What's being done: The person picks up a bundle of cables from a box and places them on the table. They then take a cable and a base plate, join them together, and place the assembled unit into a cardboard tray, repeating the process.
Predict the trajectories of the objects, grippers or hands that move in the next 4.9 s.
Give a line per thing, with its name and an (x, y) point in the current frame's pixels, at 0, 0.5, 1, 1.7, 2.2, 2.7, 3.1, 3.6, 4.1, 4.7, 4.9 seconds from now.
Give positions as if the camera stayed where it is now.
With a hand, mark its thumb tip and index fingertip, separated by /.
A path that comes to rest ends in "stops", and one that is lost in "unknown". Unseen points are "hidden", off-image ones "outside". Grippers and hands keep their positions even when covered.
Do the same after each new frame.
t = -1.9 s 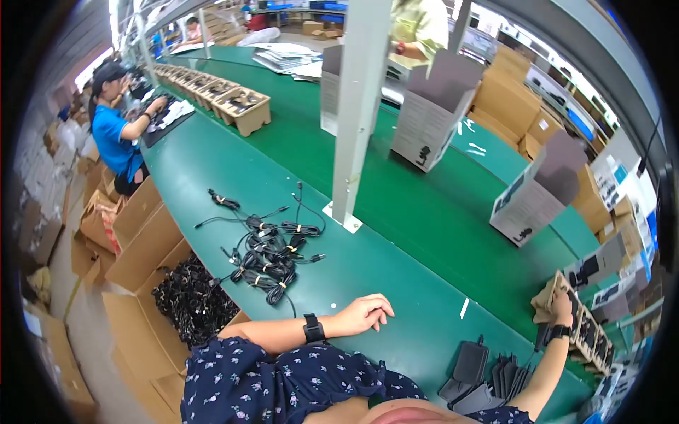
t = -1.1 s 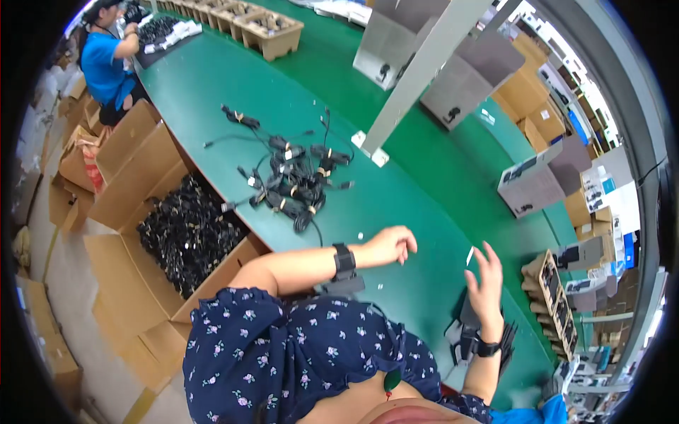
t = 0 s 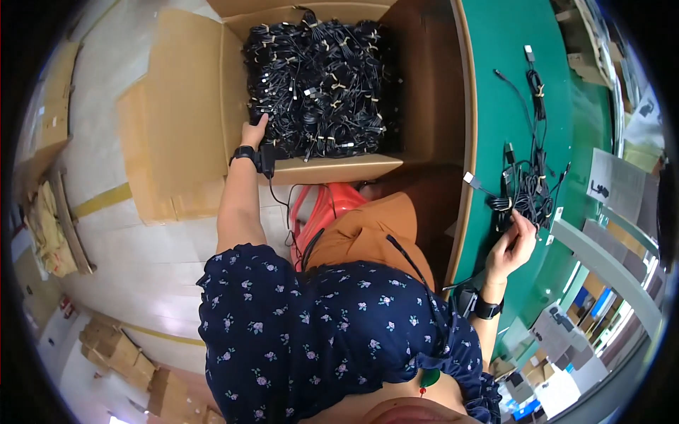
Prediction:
bunch of coiled black cables: hidden hidden hidden hidden (259, 111) (242, 81) hidden (507, 103) (516, 107) (527, 112) (527, 112)
left hand: (270, 113)/(258, 120) (255, 98)/(244, 107) (267, 101)/(251, 104) (263, 103)/(268, 108) (263, 97)/(249, 99) (225, 58)/(219, 55) unknown
right hand: (520, 224)/(518, 211) (517, 236)/(515, 225) (518, 237)/(515, 225) (520, 228)/(516, 218) (518, 219)/(518, 218) (515, 213)/(513, 213) (514, 213)/(513, 213) (507, 209)/(505, 206) (514, 221)/(514, 217) (501, 205)/(502, 206) (498, 202)/(500, 203)

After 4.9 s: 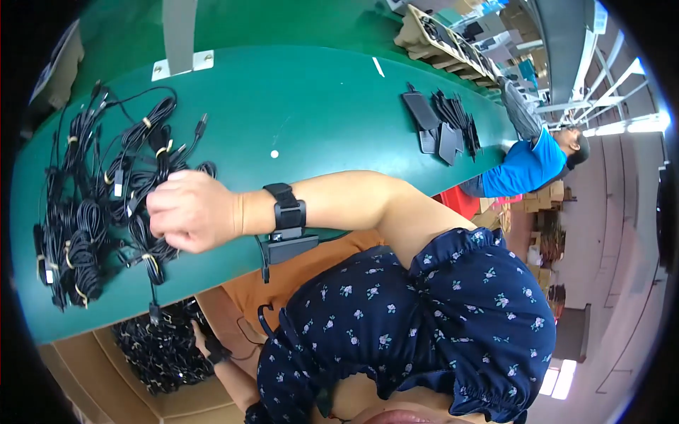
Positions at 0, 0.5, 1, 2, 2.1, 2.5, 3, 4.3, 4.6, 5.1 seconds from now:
bunch of coiled black cables: hidden hidden (197, 353) hidden hidden hidden (46, 238) stops
left hand: (190, 320)/(200, 312) (198, 330)/(192, 316) (208, 349)/(200, 337) unknown
right hand: (170, 230)/(169, 232) (165, 235)/(162, 239) (172, 229)/(168, 237) (173, 216)/(172, 220) (171, 219)/(170, 223) (173, 239)/(171, 238) (158, 250)/(159, 244) (389, 244)/(392, 240) (341, 226)/(338, 225) (380, 255)/(384, 254)

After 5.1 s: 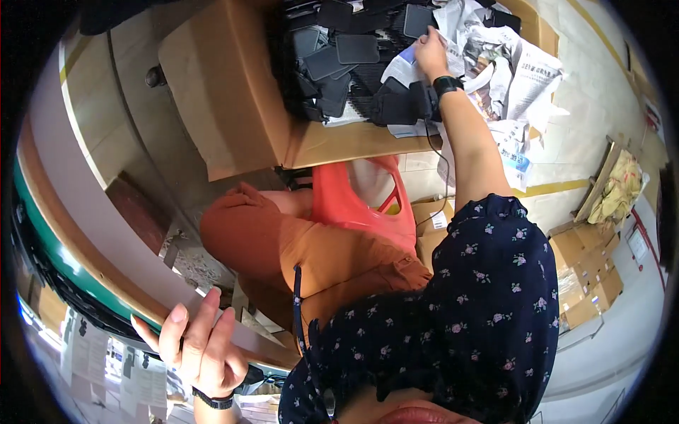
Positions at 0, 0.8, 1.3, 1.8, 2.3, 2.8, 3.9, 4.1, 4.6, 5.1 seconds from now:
crumpled newspaper sheet: (426, 53) (446, 49) (433, 46) stops
stack of black base plates: hidden (384, 63) (384, 63) (376, 54) (375, 54) (344, 46) outside outside (228, 392) (216, 382)
left hand: (218, 338)/(230, 317) (221, 347)/(230, 321) (227, 347)/(233, 325) (224, 351)/(232, 326) (224, 354)/(234, 328) (233, 342)/(239, 318) outside (261, 414)/outside (224, 365)/(199, 370) (196, 362)/(175, 374)
right hand: (424, 41)/(428, 28) (403, 69)/(394, 50) (382, 89)/(362, 56) (378, 68)/(363, 39) (381, 57)/(370, 40) (349, 65)/(370, 31) (329, 355)/(266, 329) (247, 400)/(187, 375) (216, 371)/(173, 350) (233, 368)/(204, 372)

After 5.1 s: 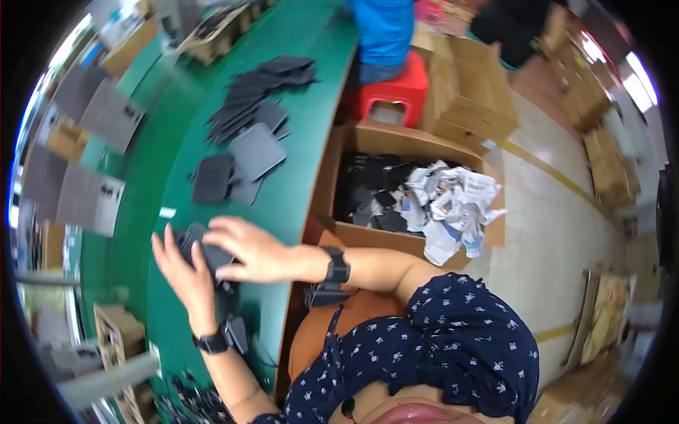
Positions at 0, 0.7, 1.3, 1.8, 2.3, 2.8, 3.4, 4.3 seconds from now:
stack of black base plates: (207, 254) (194, 246) (189, 254) stops
stack of black base plates: hidden hidden (387, 215) (387, 215) (388, 220) (393, 215) (379, 206) (406, 139)
left hand: (193, 247)/(166, 229) (229, 261)/(208, 239) (295, 273)/(299, 246) (275, 305)/(284, 282) (269, 320)/(277, 305) (276, 317)/(278, 304) (280, 317)/(287, 301) (321, 271)/(315, 231)
right hand: (224, 276)/(208, 239) (241, 241)/(228, 230) (373, 199)/(369, 193) (387, 222)/(391, 217) (382, 243)/(380, 222) (380, 225)/(375, 214) (375, 206)/(381, 186) (438, 124)/(425, 119)

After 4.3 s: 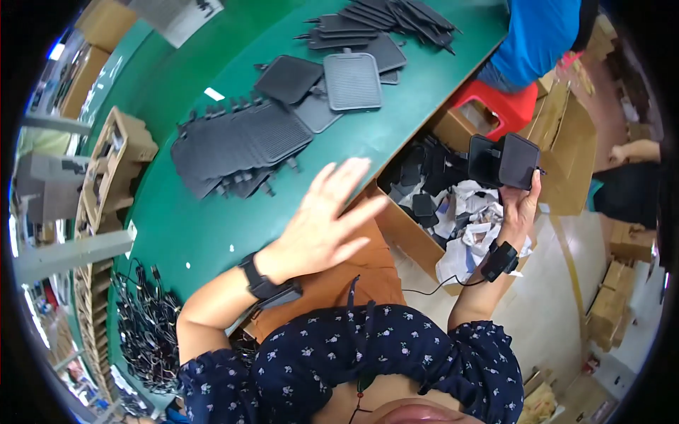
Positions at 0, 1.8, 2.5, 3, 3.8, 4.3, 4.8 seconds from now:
stack of black base plates: (504, 162) (171, 255) stops
black square base plate: hidden (127, 300) (87, 131) (129, 103) (110, 120) stops
coiled black USB cable: hidden hidden hidden hidden (169, 350) (100, 349) (81, 337)
left hand: (362, 240)/(388, 201) (133, 299)/(135, 285) (148, 298)/(140, 289) (181, 347)/(176, 344) (186, 344)/(174, 346) (183, 341)/(174, 338) (165, 338)/(154, 332)
right hand: (538, 172)/(527, 157) (131, 263)/(126, 250) (100, 110)/(103, 104) (136, 92)/(142, 66) (176, 357)/(154, 341) (106, 354)/(97, 343) (80, 337)/(83, 332)

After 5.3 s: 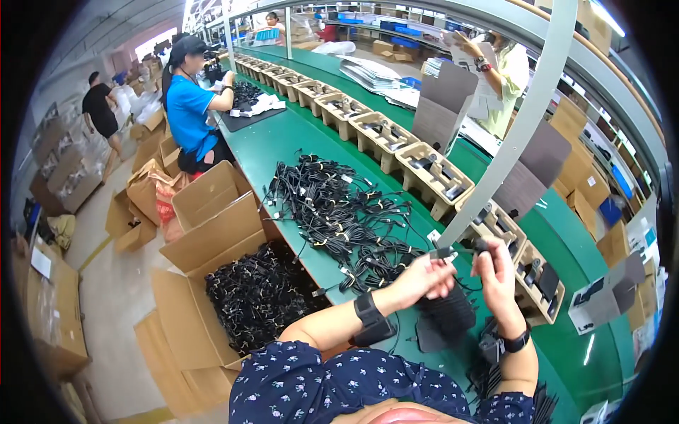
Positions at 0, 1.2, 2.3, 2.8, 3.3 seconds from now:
coiled black USB cable: (477, 248) (524, 273) hidden hidden hidden
left hand: (453, 268)/(454, 271) (433, 251)/(437, 245) unknown
right hand: (484, 251)/(478, 244) (526, 265)/(533, 272) (534, 260)/(537, 261) (532, 263)/(538, 268) (538, 270)/(540, 266)

